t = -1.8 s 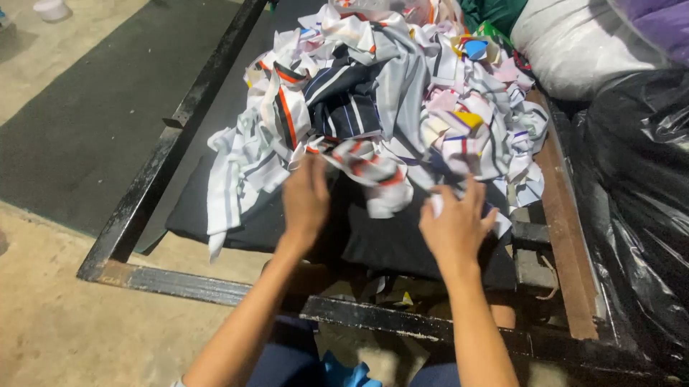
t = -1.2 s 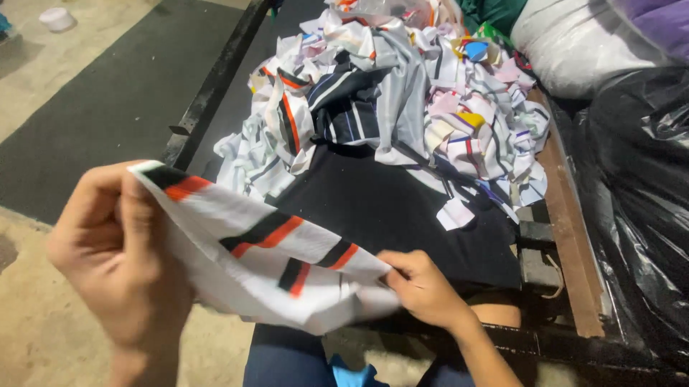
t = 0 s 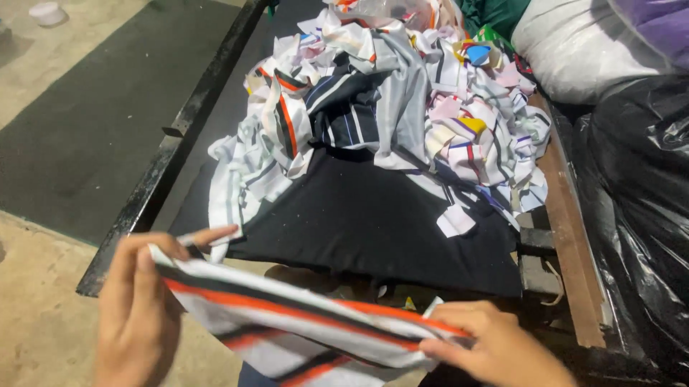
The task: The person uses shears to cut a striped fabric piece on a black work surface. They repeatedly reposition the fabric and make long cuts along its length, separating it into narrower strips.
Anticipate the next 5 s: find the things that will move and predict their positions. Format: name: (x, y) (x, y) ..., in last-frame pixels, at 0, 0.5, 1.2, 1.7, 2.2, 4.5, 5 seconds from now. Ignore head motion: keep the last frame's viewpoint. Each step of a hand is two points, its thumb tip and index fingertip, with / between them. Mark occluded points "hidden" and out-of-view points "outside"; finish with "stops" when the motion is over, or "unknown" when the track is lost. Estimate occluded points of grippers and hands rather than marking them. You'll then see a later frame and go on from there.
white fabric piece with orange and black stripes: (307, 328) (393, 117) (412, 130) (397, 138) (391, 137) stops
large shears with cloth-wrapped handle: (456, 183) (456, 183) (456, 183) (456, 183) (491, 207) hidden hidden
right hand: (420, 342)/(425, 341) (460, 152)/(453, 157) (447, 207)/(435, 212) (491, 207)/(501, 203) (462, 211)/(475, 198) unknown

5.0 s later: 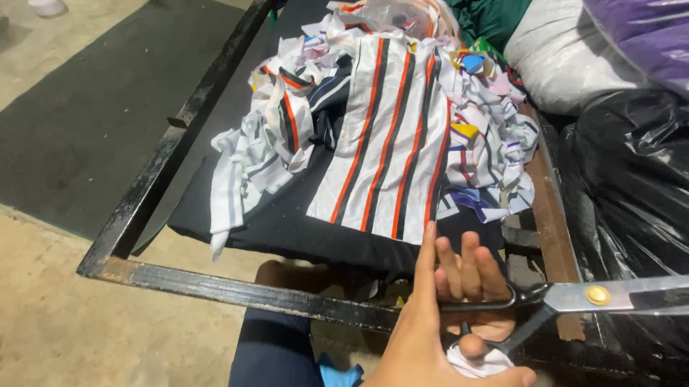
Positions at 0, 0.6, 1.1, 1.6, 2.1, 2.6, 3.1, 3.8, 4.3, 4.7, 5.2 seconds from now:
white fabric piece with orange and black stripes: (388, 138) (388, 138) (388, 138) (388, 138) (388, 138) (388, 135) (399, 142) (400, 141) (398, 146) (398, 150) (396, 152)
large shears with cloth-wrapped handle: (595, 296) (522, 241) (426, 230) (382, 210) (434, 208) (414, 151) (469, 169) (397, 274) (374, 302) (367, 301) (364, 299)
left hand: (523, 366)/(426, 225) (495, 337)/(439, 264) (406, 274)/(392, 238) (407, 271)/(398, 242) (401, 271)/(410, 226) (365, 218)/(363, 190) (367, 213)/(332, 188) (363, 210)/(359, 216) (347, 225)/(344, 213) (349, 226)/(344, 220) (333, 221)/(334, 205)

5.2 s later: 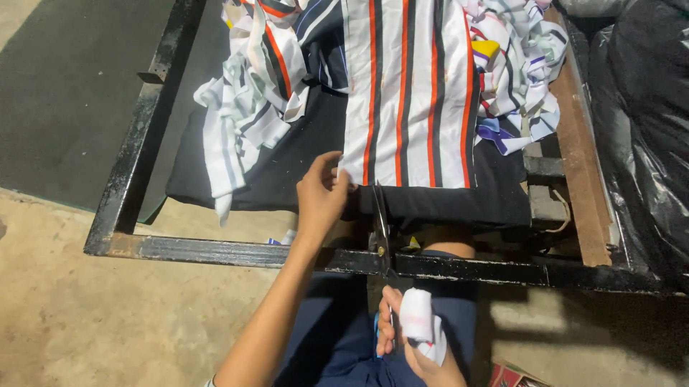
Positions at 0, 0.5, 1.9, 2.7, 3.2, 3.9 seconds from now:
large shears with cloth-wrapped handle: (384, 250) (390, 251) (382, 243) (381, 242) (382, 243) (483, 259)
left hand: (344, 174)/(343, 156) (339, 172)/(341, 159) (356, 178)/(354, 180) (354, 179)/(353, 180) (354, 178)/(353, 176) (410, 212)/(418, 182)
right hand: (388, 290)/(386, 318) (400, 293)/(392, 322) (372, 282)/(388, 322) (370, 279)/(384, 319) (373, 289)/(381, 329) (483, 302)/(470, 328)

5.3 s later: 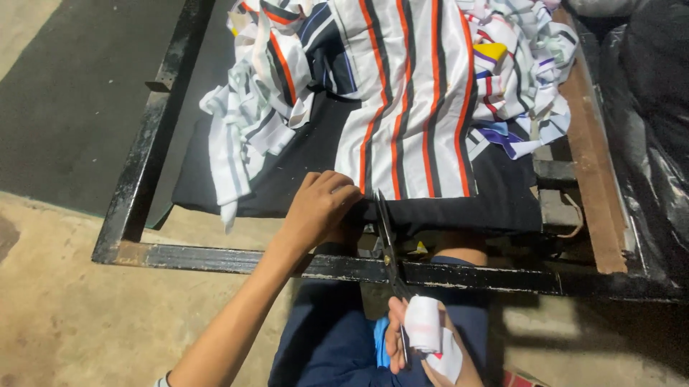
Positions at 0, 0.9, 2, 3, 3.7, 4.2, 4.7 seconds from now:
large shears with cloth-wrapped handle: (390, 259) (382, 250) (378, 243) (533, 241) (426, 266) (423, 247) (421, 247)
left hand: (356, 195)/(353, 197) (354, 196)/(355, 198) (359, 200)/(354, 203) (508, 221)/(515, 183) (382, 220)/(387, 176) (385, 203)/(383, 198) (384, 202)/(382, 199)
right hand: (392, 302)/(393, 339) (372, 288)/(388, 329) (367, 280)/(374, 319) (530, 293)/(499, 311) (441, 305)/(439, 334) (441, 307)/(428, 297) (420, 285)/(440, 320)

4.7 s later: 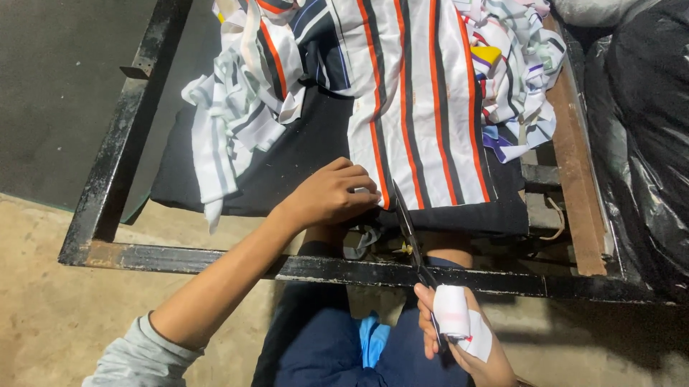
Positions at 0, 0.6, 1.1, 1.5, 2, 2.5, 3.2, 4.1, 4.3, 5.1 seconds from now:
large shears with cloth-wrapped handle: (413, 248) (412, 249) (416, 260) (413, 251) (409, 240) (407, 235) (403, 231) (479, 256) (480, 255) (413, 243)
left hand: (377, 203)/(375, 199) (378, 202)/(373, 199) (375, 196)/(373, 179) (378, 193)/(372, 141) (380, 206)/(375, 138) (381, 206)/(369, 133) (380, 208)/(369, 133) (399, 237)/(408, 203) (408, 240)/(428, 205) (376, 192)/(368, 137)
right hand: (412, 287)/(431, 322) (408, 289)/(425, 323) (418, 305)/(432, 337) (420, 298)/(427, 325) (418, 281)/(421, 312) (404, 280)/(422, 316) (404, 279)/(405, 298) (482, 303)/(483, 333) (484, 303)/(480, 331) (431, 283)/(428, 317)

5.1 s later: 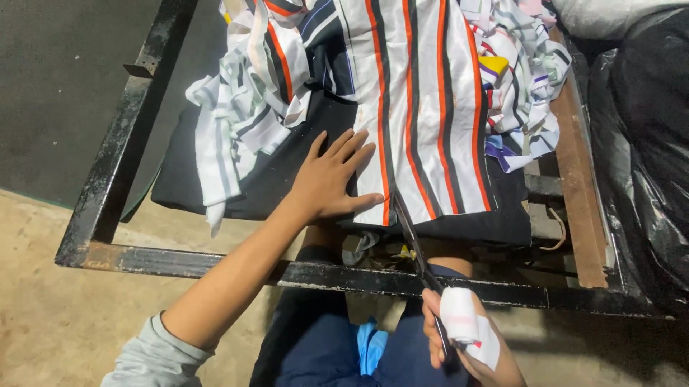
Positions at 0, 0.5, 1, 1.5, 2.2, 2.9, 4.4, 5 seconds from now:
large shears with cloth-wrapped handle: (416, 249) (410, 232) (407, 230) (406, 227) (402, 221) (401, 217) (394, 206) (394, 202)
right hand: (433, 290)/(429, 325) (407, 275)/(421, 307) (402, 279)/(409, 306) (416, 268)/(405, 292) (401, 264)/(400, 289) (400, 259)/(401, 279) (388, 242)/(395, 273) (390, 237)/(396, 269)

